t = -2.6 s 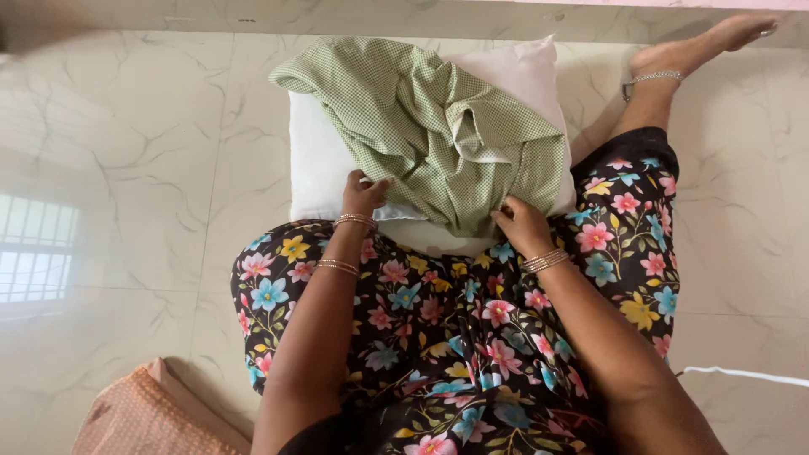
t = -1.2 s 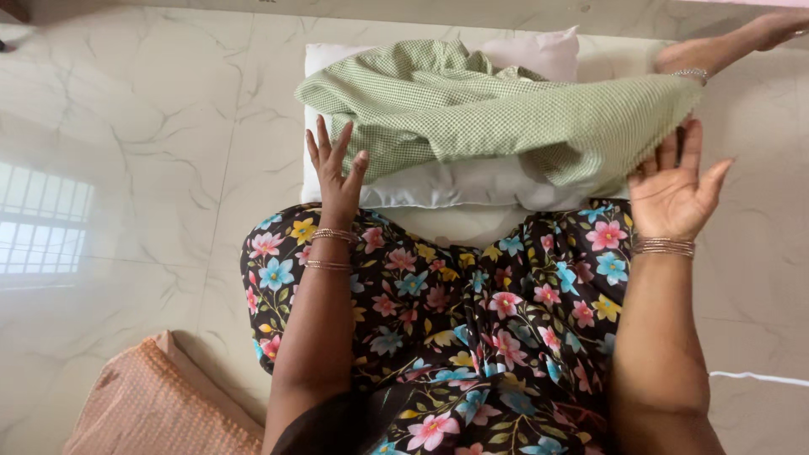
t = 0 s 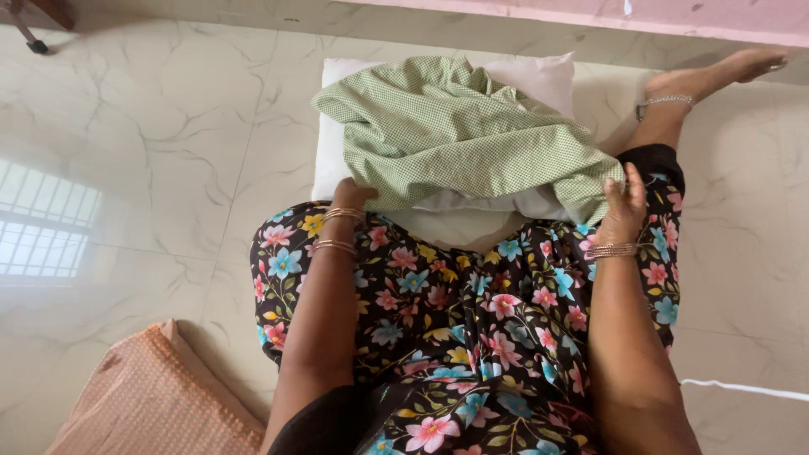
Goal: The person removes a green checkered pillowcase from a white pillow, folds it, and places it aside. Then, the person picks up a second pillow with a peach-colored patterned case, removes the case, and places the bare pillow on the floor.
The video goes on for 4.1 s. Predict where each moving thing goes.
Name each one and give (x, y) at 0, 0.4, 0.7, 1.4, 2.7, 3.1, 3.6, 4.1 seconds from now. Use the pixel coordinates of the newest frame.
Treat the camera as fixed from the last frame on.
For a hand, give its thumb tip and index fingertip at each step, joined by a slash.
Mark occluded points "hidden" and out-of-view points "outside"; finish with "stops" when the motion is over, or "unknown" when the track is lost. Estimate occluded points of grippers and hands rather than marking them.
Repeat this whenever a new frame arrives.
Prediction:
green checkered pillowcase: (458, 139) (465, 139) (486, 141) (481, 231) (459, 134) (470, 132) (485, 132) (474, 137)
left hand: (374, 190)/(361, 183) (372, 189)/(368, 191) (267, 158)/(270, 159) (199, 64)/(229, 73) (308, 177)/(311, 179) (313, 176)/(316, 177) (341, 191)/(347, 193) (395, 205)/(408, 210)
right hand: (603, 184)/(618, 168) (620, 182)/(624, 170) (717, 177)/(715, 162) (737, 120)/(735, 104) (616, 211)/(621, 200) (641, 203)/(640, 191) (679, 198)/(682, 191) (555, 171)/(577, 143)

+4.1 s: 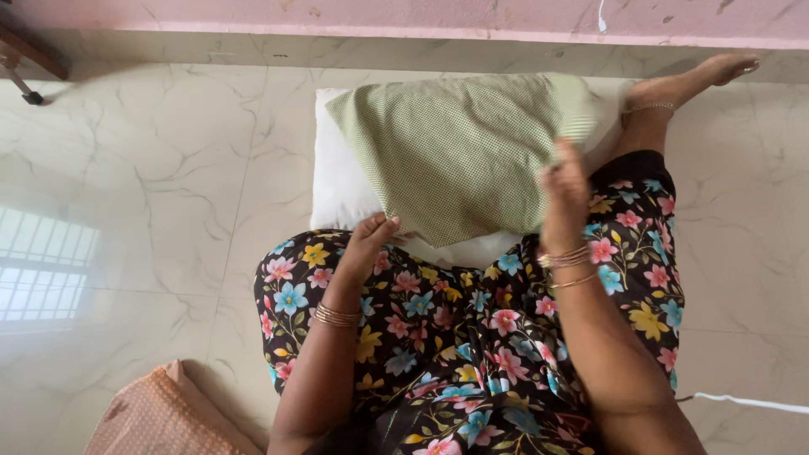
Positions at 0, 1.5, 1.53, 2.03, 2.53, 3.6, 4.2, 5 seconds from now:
green checkered pillowcase: (468, 149) (439, 135) (439, 134) (475, 154) (488, 157) (498, 228) (464, 77) (458, 133)
left hand: (394, 219)/(407, 223) (416, 220)/(417, 209) (415, 219)/(411, 202) (413, 190)/(412, 170) (390, 190)/(408, 165) (313, 137)/(319, 118) (317, 154)/(328, 144) (412, 212)/(383, 156)
right hand: (548, 179)/(568, 151) (472, 205)/(466, 193) (487, 200)/(482, 187) (603, 209)/(600, 201) (628, 202)/(626, 195) unknown

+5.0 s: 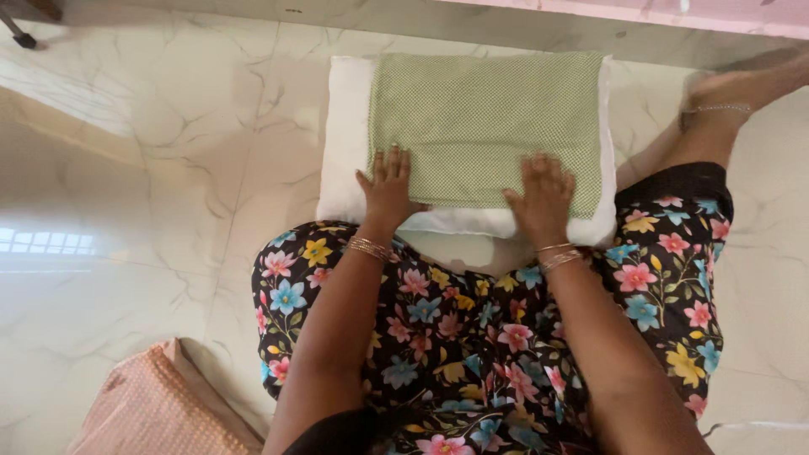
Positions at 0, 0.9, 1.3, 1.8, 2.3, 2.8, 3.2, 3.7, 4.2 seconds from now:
green checkered pillowcase: (487, 133) (486, 127) (507, 140) (511, 133) (509, 137) (504, 138) (510, 142) (514, 143) (519, 206)
white pillow: (468, 147) (475, 147) (496, 156) stops
left hand: (430, 210)/(406, 150) (394, 210)/(365, 194) (382, 190)/(378, 184) (411, 197)/(393, 203) (404, 190)/(395, 205) (403, 202)/(386, 202) (402, 193)/(398, 196) (394, 195)/(386, 173) (388, 284)/(404, 252)
right hand: (504, 188)/(524, 156) (583, 198)/(606, 178) (607, 197)/(615, 177) (619, 186)/(640, 172) (622, 184)/(628, 186) (641, 180)/(640, 183) (632, 188)/(633, 195) (630, 198)/(631, 188) (659, 295)/(641, 268)

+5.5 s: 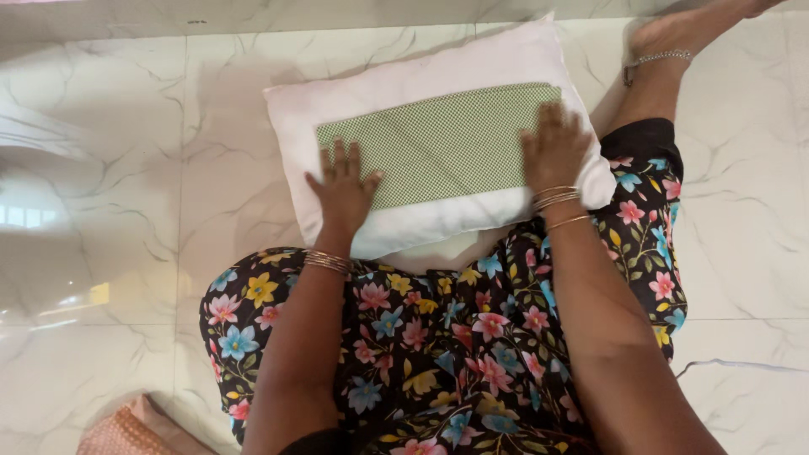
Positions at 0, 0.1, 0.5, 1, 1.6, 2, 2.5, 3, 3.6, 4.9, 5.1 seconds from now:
green checkered pillowcase: (440, 147) (441, 146) (447, 161) (444, 183) (401, 124) stops
white pillow: (436, 142) (436, 142) (436, 142) (436, 142) (436, 142) (436, 142) (436, 142) (428, 121) (431, 110) (353, 114) (349, 108)
left hand: (382, 174)/(353, 142) (367, 169)/(329, 142) (348, 180)/(343, 170) (341, 176)/(338, 167) (352, 181)/(344, 163) (423, 191)/(405, 149) (383, 171)/(343, 144) (401, 209)/(373, 150) (406, 198)/(387, 160) (388, 173)/(347, 154) (396, 184)/(350, 151)
right hand: (521, 137)/(543, 111) (548, 128)/(573, 114) (553, 152)/(554, 138) (549, 165)/(548, 151) (602, 136)/(603, 113) (426, 192)/(422, 157) (507, 146)/(532, 117) (446, 187)/(468, 138) (464, 189)/(480, 148) (426, 207)/(435, 181) (462, 177)/(484, 147)

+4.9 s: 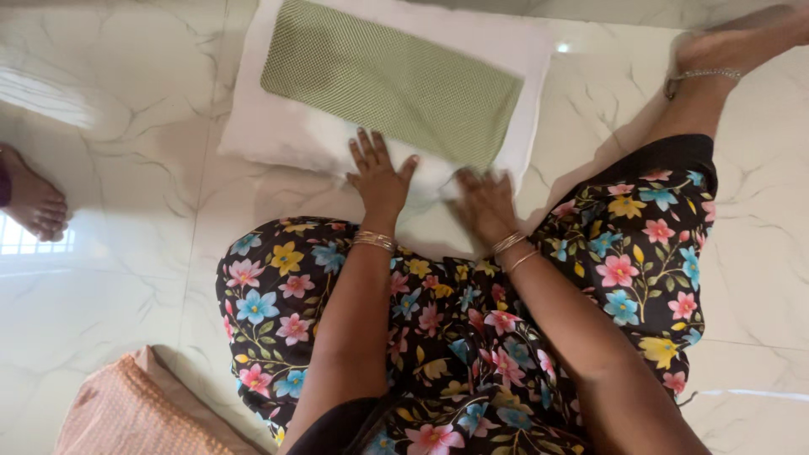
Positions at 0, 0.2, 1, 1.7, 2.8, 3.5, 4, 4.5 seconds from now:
green checkered pillowcase: (392, 82) (392, 82) (414, 120) (456, 59) stops
white pillow: (386, 91) (380, 84) (408, 132) (401, 127) (408, 131) (410, 122) (445, 113) (448, 118)
left hand: (417, 162)/(376, 135) (423, 174)/(379, 132) (428, 171)/(361, 159) (470, 193)/(445, 152) (460, 205)/(447, 162) (395, 205)/(380, 142) (382, 194)/(325, 147) (383, 230)/(348, 183)
right hand: (453, 204)/(465, 176) (494, 175)/(522, 145) (435, 284)/(434, 285) (504, 163)/(532, 137) (465, 200)/(477, 166) (453, 245)/(448, 210) (592, 189)/(592, 160) (516, 190)/(514, 156)

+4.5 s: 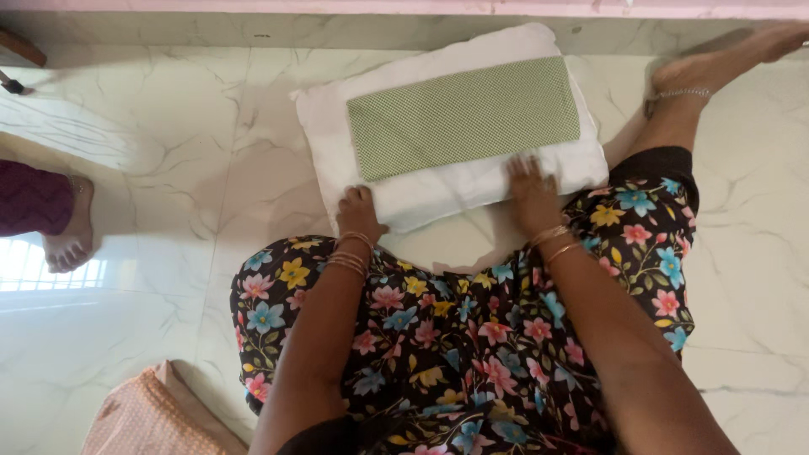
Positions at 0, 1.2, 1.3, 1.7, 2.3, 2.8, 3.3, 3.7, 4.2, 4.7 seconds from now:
white pillow: (449, 129) (438, 105) (441, 107) (441, 95) (440, 91) (438, 91) (439, 91) (436, 92) (434, 96) (454, 116)
left hand: (388, 231)/(358, 188) (426, 200)/(409, 165) (426, 201)/(421, 166) (373, 173)/(357, 166) (363, 158)/(357, 165) (351, 156)/(348, 158) (396, 156)/(394, 157) (396, 150)/(389, 153) (366, 136)/(326, 137) (382, 183)/(364, 189)
right hand: (511, 195)/(508, 163) (470, 197)/(468, 162) (474, 202)/(466, 172) (516, 180)/(518, 174) (514, 174)/(519, 174) (530, 180)/(532, 176) (510, 177)/(510, 172) (498, 177)/(492, 177) (531, 186)/(531, 181) (513, 194)/(517, 184)

